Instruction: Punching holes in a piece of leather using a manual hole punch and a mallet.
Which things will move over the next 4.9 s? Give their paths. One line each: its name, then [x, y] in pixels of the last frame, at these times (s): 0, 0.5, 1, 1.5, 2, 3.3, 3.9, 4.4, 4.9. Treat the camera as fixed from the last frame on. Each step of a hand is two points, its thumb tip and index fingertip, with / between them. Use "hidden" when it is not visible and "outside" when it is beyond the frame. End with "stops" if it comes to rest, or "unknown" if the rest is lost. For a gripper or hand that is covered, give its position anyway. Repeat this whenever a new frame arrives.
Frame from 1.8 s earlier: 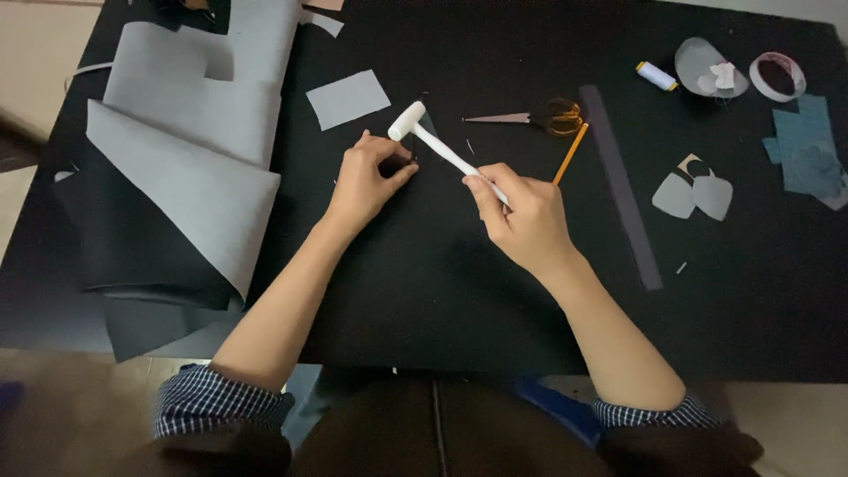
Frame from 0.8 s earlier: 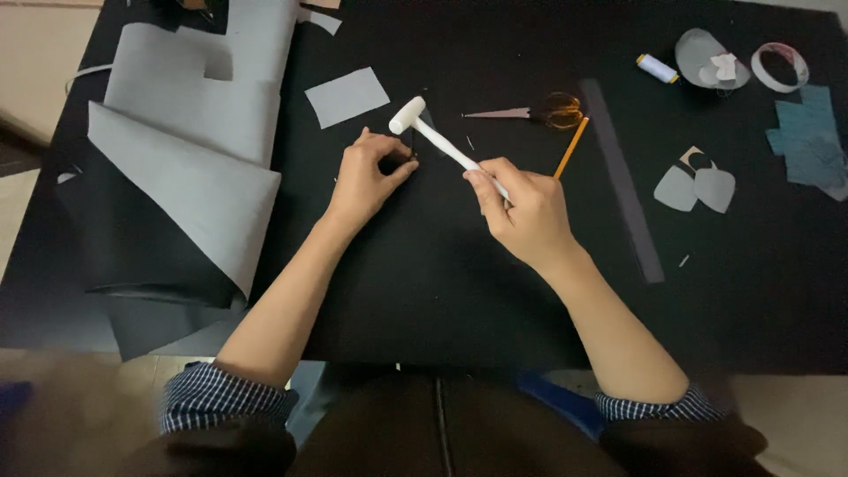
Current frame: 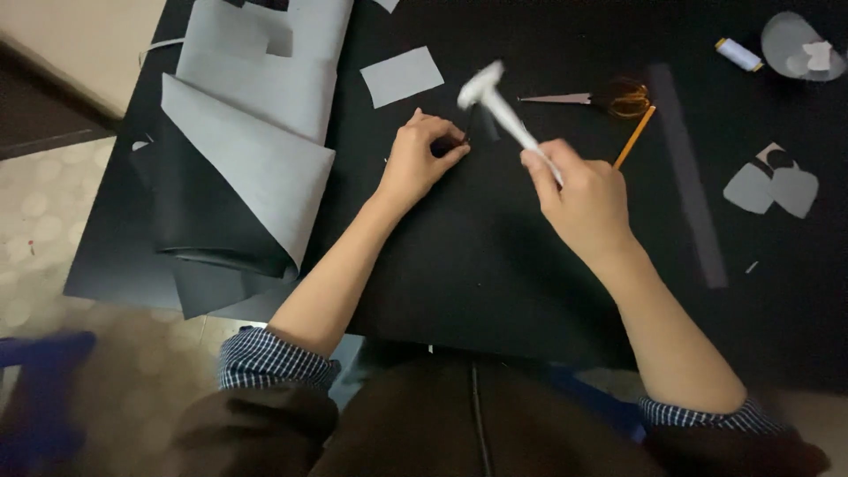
white mallet: [506, 118] [505, 120] [510, 137] [494, 152] [500, 154] [496, 160] [541, 127] [583, 107] [558, 119]
thin metal hole punch: [468, 125] [468, 124] [507, 159] hidden hidden hidden [512, 165] [533, 152] [521, 161]
small black leather piece: [477, 126] [477, 126] [491, 145] [475, 132] [479, 130] [485, 135] stops
left hand: [469, 149]/[464, 140] [467, 150]/[464, 141] [502, 180]/[499, 171] [489, 176]/[492, 163] [494, 176]/[494, 150] [489, 179]/[489, 135] stops
right hand: [524, 159]/[534, 163] [527, 157]/[530, 158] [493, 152]/[513, 161] [500, 158]/[502, 162] [511, 154]/[513, 157] [502, 161]/[507, 158] [523, 137]/[514, 161] [551, 118]/[532, 147] [534, 129]/[524, 156]

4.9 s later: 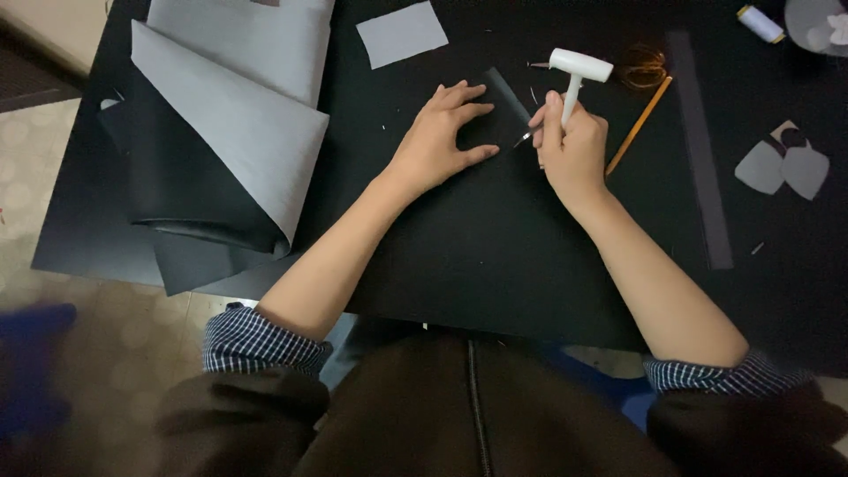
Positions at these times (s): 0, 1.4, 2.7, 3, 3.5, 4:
white mallet: [574, 87] [531, 108] [621, 35] [574, 52] [557, 70] [559, 76]
thin metal hole punch: [531, 133] [525, 136] [520, 80] [525, 97] [521, 91] [524, 90]
small black leather piece: [497, 109] [501, 107] [516, 88] [515, 81] [518, 92] [518, 92]
left hand: [495, 151]/[493, 104] [489, 138]/[495, 116] [514, 122]/[516, 110] stops
right hand: [548, 98]/[534, 127] [521, 128]/[520, 121] [607, 85]/[589, 94] [593, 110]/[580, 89] [584, 106]/[575, 108] [583, 109]/[579, 129]

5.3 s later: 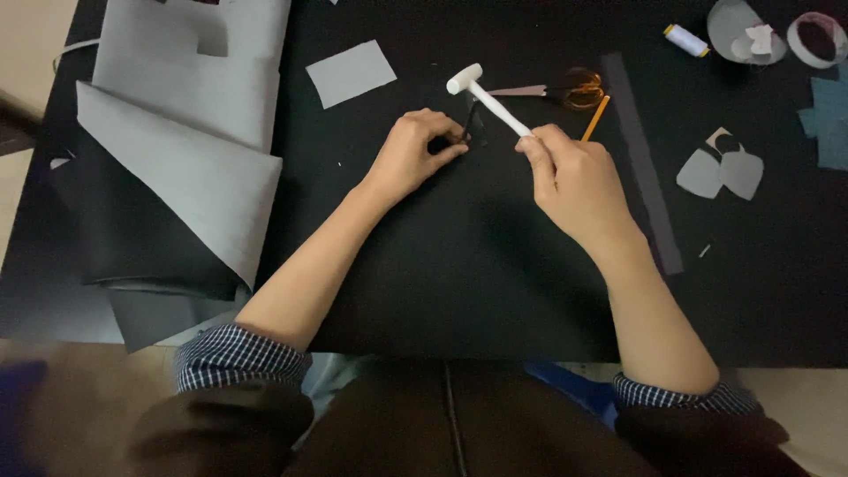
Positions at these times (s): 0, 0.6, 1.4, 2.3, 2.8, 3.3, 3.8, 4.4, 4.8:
white mallet: [494, 106] [506, 102] [522, 84] [506, 93] [497, 102] [506, 129] [505, 140] [500, 151] [480, 175]
thin metal hole punch: [470, 119] [472, 119] [470, 116] [464, 109] [463, 113] [489, 158] [511, 148] [513, 146] [497, 156]
small black leather piece: [464, 122] [464, 122] [464, 122] [451, 107] [450, 109] [470, 130] [467, 136] stops
left hand: [468, 151]/[465, 141] [465, 151]/[461, 141] [465, 150]/[462, 138] [457, 144]/[455, 132] [458, 144]/[455, 134] [493, 179]/[486, 171] [477, 175]/[488, 166] stops
right hand: [517, 139]/[521, 152] [526, 140]/[538, 148] [539, 131]/[547, 136] [539, 131]/[529, 161] [535, 136]/[527, 153] [482, 157]/[490, 151] [502, 143]/[511, 153] [500, 146]/[508, 162] [485, 158]/[498, 174]

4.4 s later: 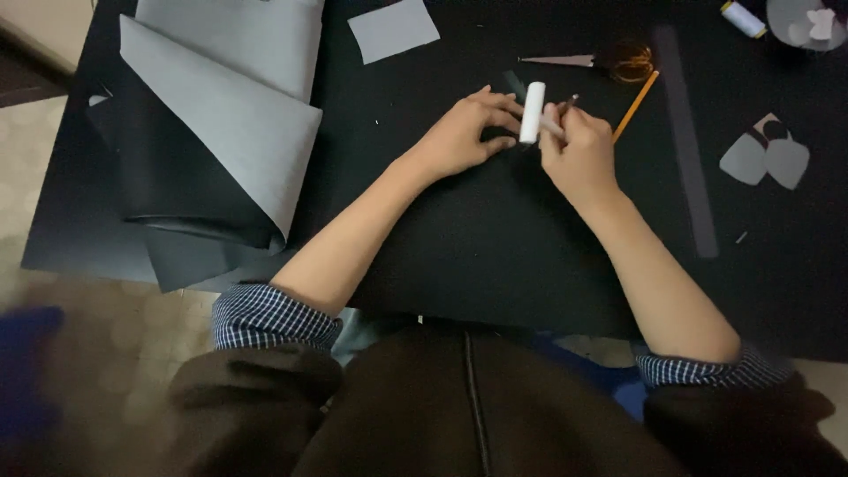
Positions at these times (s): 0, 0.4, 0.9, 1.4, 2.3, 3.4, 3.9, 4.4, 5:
white mallet: [542, 121] [518, 144] [546, 132] [520, 150] [603, 76] [575, 94] [539, 115] [553, 105] [544, 111]
thin metal hole punch: [556, 115] [538, 126] [561, 119] [541, 130] [576, 112] [566, 115] [550, 122] [554, 120] [547, 118]
right hand: [543, 115]/[549, 132] [525, 127]/[537, 145] [548, 138]/[552, 135] [529, 141]/[539, 149] [577, 94]/[561, 118] [556, 112]/[548, 129] [540, 136]/[544, 136] [546, 125]/[543, 129] [534, 129]/[542, 141]

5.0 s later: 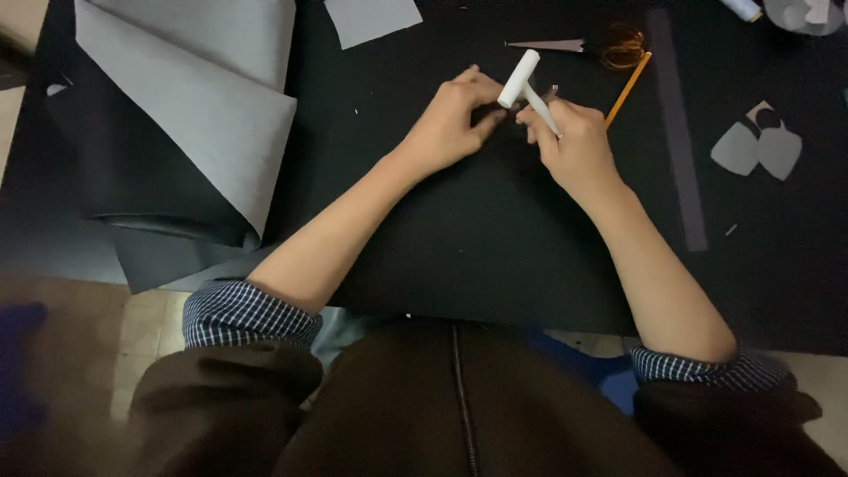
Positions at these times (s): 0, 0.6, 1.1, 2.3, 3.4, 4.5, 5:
white mallet: [533, 98] [631, 63] [596, 56] [544, 71] [564, 53] [551, 62] [561, 52]
thin metal hole punch: [537, 106] [524, 84] [499, 62] [504, 73] stops
small black leather piece: [504, 85] [509, 83] [485, 61] stops
left hand: [507, 116]/[517, 113] [508, 124]/[510, 110] [488, 100]/[487, 88] [491, 103]/[492, 89] stops
right hand: [522, 118]/[531, 129] [597, 92]/[578, 63] [592, 98]/[563, 79] [571, 113]/[560, 104] [585, 102]/[576, 94] [575, 106]/[571, 97] [585, 105]/[580, 90]

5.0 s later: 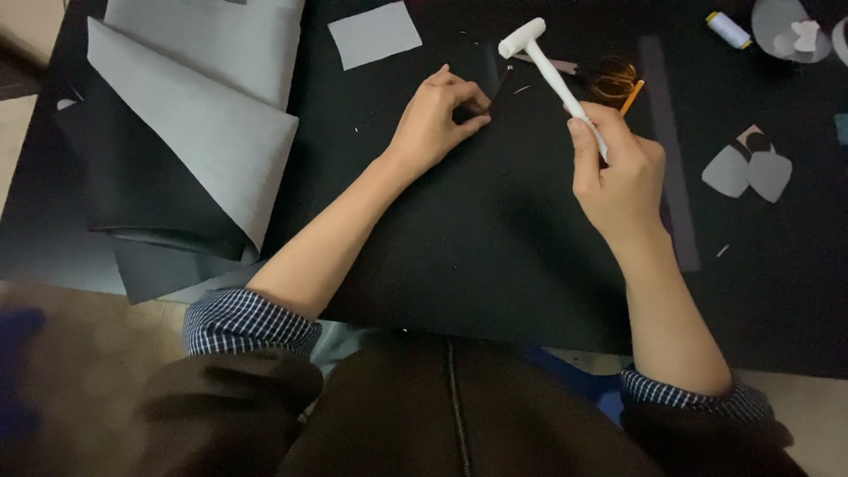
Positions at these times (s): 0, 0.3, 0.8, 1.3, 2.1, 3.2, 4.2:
white mallet: [551, 74] [556, 71] [551, 74] [534, 87] [545, 138] [547, 152] [605, 119]
thin metal hole punch: [500, 89] [499, 88] [499, 87] [498, 89] [543, 124] [542, 133] [561, 128]
small black leather piece: [482, 80] [482, 80] [482, 80] [482, 80] [505, 115] stops
left hand: [488, 121]/[489, 109] [487, 121]/[486, 109] [486, 121]/[486, 110] [488, 122]/[487, 109] [506, 153]/[518, 143] stops
right hand: [575, 125]/[570, 110] [576, 124]/[573, 106] [572, 123]/[568, 110] [561, 128]/[557, 119] [526, 134]/[523, 140] [534, 129]/[523, 145] [570, 105]/[546, 131]

